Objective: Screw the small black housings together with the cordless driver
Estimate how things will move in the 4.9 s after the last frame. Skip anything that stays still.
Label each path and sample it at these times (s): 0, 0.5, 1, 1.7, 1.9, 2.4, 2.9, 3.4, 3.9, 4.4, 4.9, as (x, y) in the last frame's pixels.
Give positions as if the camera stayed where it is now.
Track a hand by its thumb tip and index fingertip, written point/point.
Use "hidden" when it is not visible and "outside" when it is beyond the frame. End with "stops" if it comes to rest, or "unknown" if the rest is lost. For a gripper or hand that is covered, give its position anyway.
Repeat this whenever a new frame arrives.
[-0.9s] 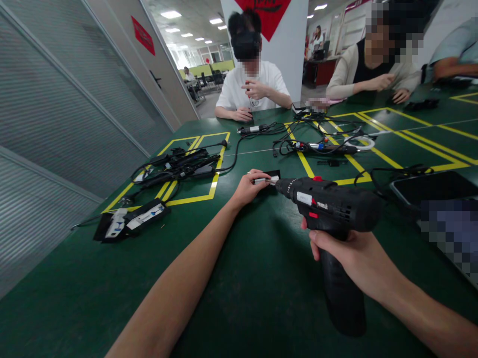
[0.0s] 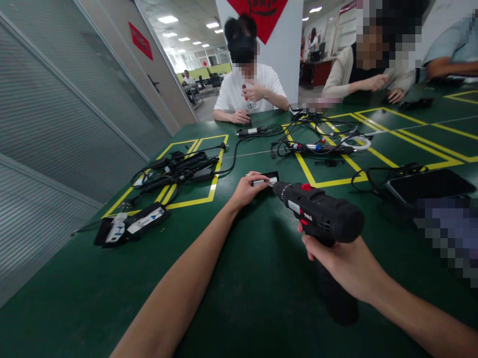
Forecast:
black cordless driver: (323, 230) (322, 231) (326, 225) (329, 219) stops
right hand: (303, 238)/(300, 234) (299, 242)/(295, 231) (304, 236)/(303, 237) (307, 229)/(308, 230) (309, 229)/(308, 230) (301, 226)/(301, 226) (302, 227)/(301, 225) (305, 230)/(303, 233) (306, 230)/(308, 237) (306, 229)/(304, 232) (307, 227)/(306, 228)

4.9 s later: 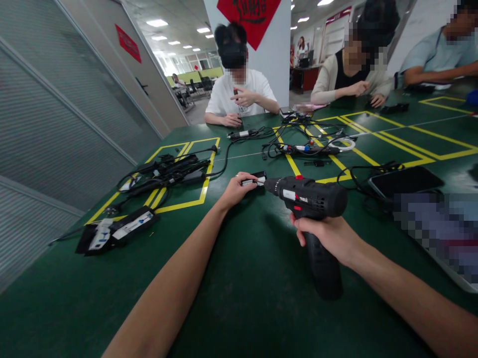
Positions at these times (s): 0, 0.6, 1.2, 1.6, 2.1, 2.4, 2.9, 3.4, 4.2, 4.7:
black cordless driver: (314, 215) (314, 213) (313, 214) (312, 214) (313, 215) (311, 216) (305, 205) (312, 210) (311, 216) (311, 214)
right hand: (295, 223)/(294, 224) (294, 223)/(293, 223) (295, 224)/(292, 225) (294, 224)/(292, 224) (294, 224)/(292, 225) (292, 224)/(290, 228) (283, 215)/(283, 219) (291, 221)/(290, 223) (291, 224)/(290, 230) (291, 224)/(291, 229)

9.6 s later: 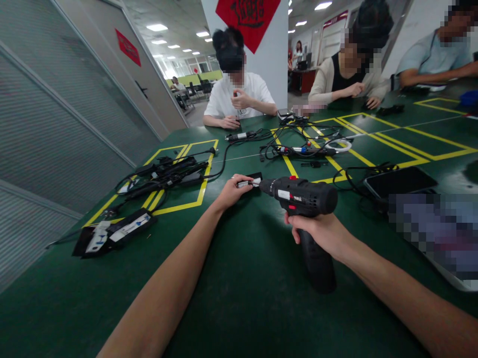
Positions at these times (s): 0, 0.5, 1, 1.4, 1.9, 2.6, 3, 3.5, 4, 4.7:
black cordless driver: (306, 213) (305, 215) (304, 216) (304, 216) (302, 218) stops
right hand: (288, 221)/(286, 223) (288, 223)/(286, 225) (289, 224)/(285, 226) (287, 224)/(284, 228) (284, 228)/(282, 230) (284, 232)/(282, 230) (283, 230)/(281, 229) (283, 231)/(284, 232) (284, 232)/(282, 232) (283, 228)/(282, 228)

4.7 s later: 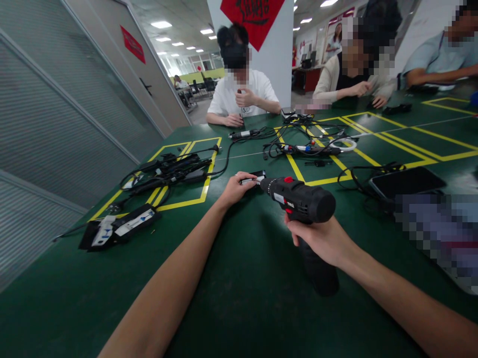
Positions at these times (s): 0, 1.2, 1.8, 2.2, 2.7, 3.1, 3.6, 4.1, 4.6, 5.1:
black cordless driver: (305, 216) (310, 206) stops
right hand: (287, 226)/(286, 226) (294, 215)/(289, 216) stops

